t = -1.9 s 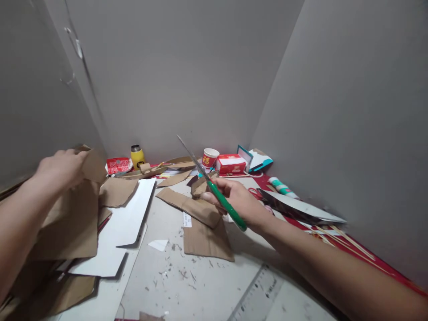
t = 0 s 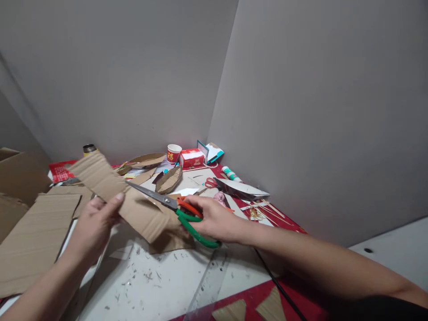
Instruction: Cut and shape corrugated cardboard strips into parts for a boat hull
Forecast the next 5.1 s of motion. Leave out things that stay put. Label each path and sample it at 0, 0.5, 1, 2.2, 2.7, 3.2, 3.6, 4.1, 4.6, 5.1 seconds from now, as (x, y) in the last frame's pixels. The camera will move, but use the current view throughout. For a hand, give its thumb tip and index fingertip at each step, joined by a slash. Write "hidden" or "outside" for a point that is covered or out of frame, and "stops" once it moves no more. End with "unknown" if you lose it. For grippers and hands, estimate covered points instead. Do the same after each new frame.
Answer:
large scissors with green and orange handles: (177, 207) (168, 228) (175, 243) stops
long corrugated cardboard strip: (120, 194) (108, 194) (122, 207) (154, 248) (142, 260) (147, 258) (141, 251) (142, 247) (145, 240) (146, 238)
left hand: (127, 194)/(122, 208) (125, 199)/(117, 207) (145, 210)/(148, 221) unknown
right hand: (180, 225)/(180, 217) (182, 236)/(175, 229) (169, 208)/(172, 214) (180, 215)/(176, 208) (169, 222)/(167, 215) (168, 224)/(170, 219) (165, 220)/(171, 220) (161, 222)/(168, 227) (161, 216)/(165, 216) (160, 220)/(167, 222)

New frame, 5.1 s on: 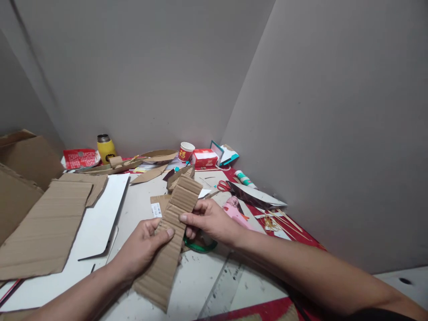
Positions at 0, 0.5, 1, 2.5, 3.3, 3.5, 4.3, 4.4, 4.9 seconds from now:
large scissors with green and orange handles: (194, 245) (194, 245) (194, 245) (214, 217) (187, 232) (203, 247) stops
long corrugated cardboard strip: (170, 239) (174, 228) (174, 223) (124, 186) (148, 200) (170, 218) (178, 224) (177, 223) (177, 220)
pointed leaf-shaped cardboard piece: (148, 175) (148, 175) (148, 175) (148, 175) (148, 175) (148, 175) (153, 172) (152, 171) (157, 174)
left hand: (181, 231)/(186, 234) (181, 233)/(182, 234) (179, 231)/(179, 235) (142, 200)/(136, 194) (156, 213)/(152, 199) (177, 231)/(178, 218) (147, 170)/(144, 167) (147, 171)/(145, 168) (156, 178)/(150, 182)
right hand: (178, 219)/(182, 222) (178, 222)/(178, 223) (175, 223)/(182, 229) (243, 237)/(239, 230) (194, 228)/(193, 222) (174, 210)/(176, 214) (182, 208)/(189, 217) stops

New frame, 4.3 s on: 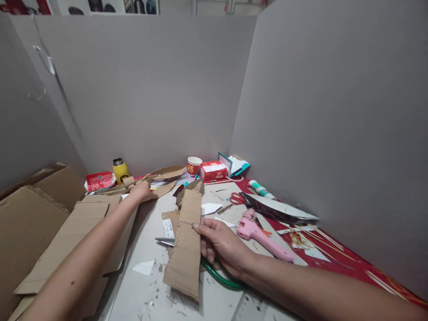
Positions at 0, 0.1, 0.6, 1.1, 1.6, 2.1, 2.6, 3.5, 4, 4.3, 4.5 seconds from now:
long corrugated cardboard strip: (187, 241) (186, 240) (186, 237) (194, 243) (196, 244) (194, 247) (186, 254) (183, 265) (183, 272) stops
pointed leaf-shaped cardboard piece: (164, 188) (163, 188) (166, 190) (185, 228) (186, 233) (186, 233) (186, 254) (184, 264) (183, 275) stops
left hand: (158, 187)/(155, 184) (158, 188)/(156, 185) (164, 194)/(159, 199) (181, 228)/(169, 241) (185, 234)/(174, 242) (188, 238)/(174, 247) (190, 230)/(185, 223) (178, 225)/(195, 239) (183, 236)/(191, 241) (188, 240)/(196, 248) (189, 240)/(199, 245)
right hand: (191, 224)/(199, 234) (190, 225)/(198, 233) (191, 223)/(197, 230) (193, 223)/(197, 231) (194, 225)/(197, 233) (195, 222)/(198, 236) (191, 237)/(191, 247) (190, 240)/(195, 254) (187, 248)/(193, 261) (190, 243)/(191, 256) (190, 244)/(193, 258)

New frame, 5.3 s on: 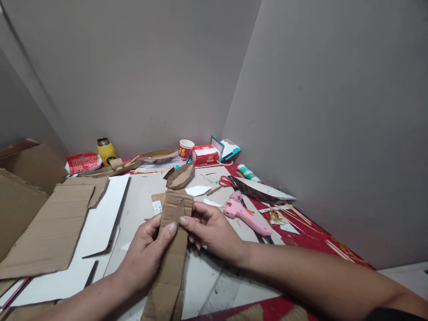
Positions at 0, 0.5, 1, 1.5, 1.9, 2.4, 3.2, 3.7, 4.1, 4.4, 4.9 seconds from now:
long corrugated cardboard strip: (170, 258) (173, 252) (173, 255) (176, 245) (176, 246) (176, 242) (177, 244) (180, 248) (174, 257) stops
pointed leaf-shaped cardboard piece: (171, 259) (174, 254) (173, 257) (174, 248) (175, 248) (175, 243) (177, 246) (180, 250) (176, 259) stops
left hand: (177, 225)/(185, 219) (185, 233)/(190, 221) (184, 230)/(192, 225) (184, 230)/(194, 234) (178, 221)/(194, 232) (183, 231)/(192, 240) (184, 233)/(192, 246) (182, 233)/(194, 241) (175, 226)/(190, 227) (176, 228)/(189, 228) (178, 228)/(189, 233)
right hand: (179, 218)/(177, 219) (183, 209)/(180, 212) (184, 210)/(178, 213) (186, 208)/(185, 212) (187, 204)/(188, 211) (189, 202)/(191, 210) (192, 202)/(188, 209) (191, 206)/(189, 213) (183, 218)/(183, 224) (183, 219)/(182, 224) (182, 221)/(183, 227)

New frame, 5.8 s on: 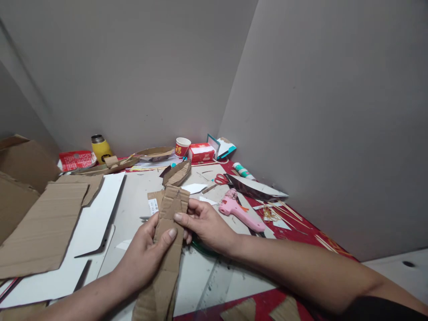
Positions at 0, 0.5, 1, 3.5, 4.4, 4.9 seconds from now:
large scissors with green and orange handles: (197, 244) (197, 244) (197, 244) (197, 244) (197, 244) (177, 225)
long corrugated cardboard strip: (165, 251) (160, 228) (166, 233) (148, 242) (111, 214) (115, 215)
pointed leaf-shaped cardboard piece: (167, 254) (160, 229) (165, 233) (136, 183) stops
clear plastic ruler: (216, 284) (216, 284) (216, 284) outside (223, 309) (195, 239)
cardboard rectangle with white label: (154, 202) (154, 202) (154, 202) (154, 202) (154, 202) (161, 230)
left hand: (179, 230)/(182, 219) (158, 206)/(157, 195) (162, 210)/(163, 196) (147, 207)/(143, 204) (105, 178)/(108, 172) (109, 181)/(115, 172)
right hand: (172, 216)/(173, 214) (170, 222)/(176, 215) (169, 231)/(177, 225) (224, 285)/(226, 289) (242, 277)/(223, 257) (201, 238)/(190, 223)

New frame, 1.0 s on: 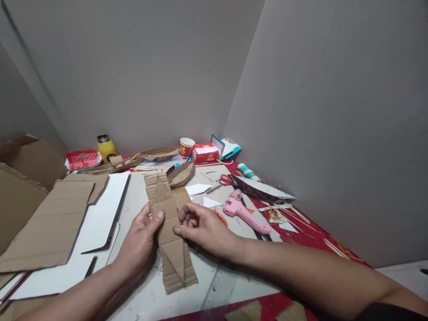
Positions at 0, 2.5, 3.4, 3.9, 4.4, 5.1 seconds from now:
large scissors with green and orange handles: (217, 216) (217, 216) (217, 216) (182, 222) (173, 207) (210, 236)
long corrugated cardboard strip: (170, 232) (152, 239) (119, 210) (123, 212) (125, 222) (183, 279)
pointed leaf-shaped cardboard piece: (170, 232) (143, 181) stops
clear plastic ruler: (221, 285) outside (229, 315) (199, 240) (181, 214) (221, 260)
cardboard rectangle with white label: (181, 198) (181, 198) (181, 198) (165, 230) (153, 208) (148, 199)
left hand: (166, 208)/(168, 195) (152, 206)/(148, 202) (112, 176)/(114, 170) (115, 180)/(121, 171) (122, 181)/(118, 175) (167, 239)/(164, 242)
right hand: (173, 230)/(182, 224) (229, 285)/(231, 290) (248, 279)/(227, 258) (205, 238)/(194, 223) (193, 224)/(190, 215) (246, 260)/(216, 236)

